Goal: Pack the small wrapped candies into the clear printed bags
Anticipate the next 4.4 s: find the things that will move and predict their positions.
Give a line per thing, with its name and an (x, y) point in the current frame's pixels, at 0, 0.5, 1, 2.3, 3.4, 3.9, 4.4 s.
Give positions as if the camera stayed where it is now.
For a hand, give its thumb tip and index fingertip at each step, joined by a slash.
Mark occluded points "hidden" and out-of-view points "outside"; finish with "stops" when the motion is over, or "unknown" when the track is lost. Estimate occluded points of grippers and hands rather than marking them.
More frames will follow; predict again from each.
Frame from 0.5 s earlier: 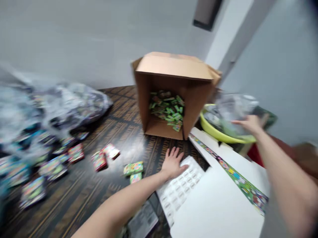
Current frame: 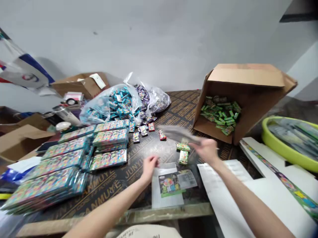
bundle of clear printed bags: (195, 143) (150, 148) (146, 150) (136, 151) stops
small stack of clear bags with green print: hidden hidden hidden (98, 191) (98, 197) (116, 186) (104, 193)
left hand: (163, 157)/(164, 160) (113, 190)/(117, 190) (107, 184)/(111, 185) (96, 179)/(112, 178) (99, 186)/(105, 187) (106, 200)/(113, 188) (99, 171)/(107, 175)

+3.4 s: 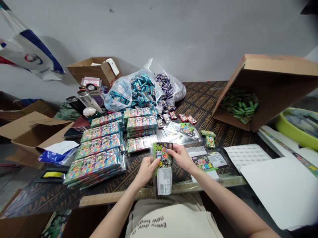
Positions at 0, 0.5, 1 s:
small stack of clear bags with green print: (163, 168) (170, 161) (167, 165)
left hand: (162, 159)/(164, 162) (167, 172)/(166, 163) (159, 147)/(164, 152)
right hand: (166, 151)/(164, 151) (171, 152)/(172, 145) (174, 149)/(169, 150)

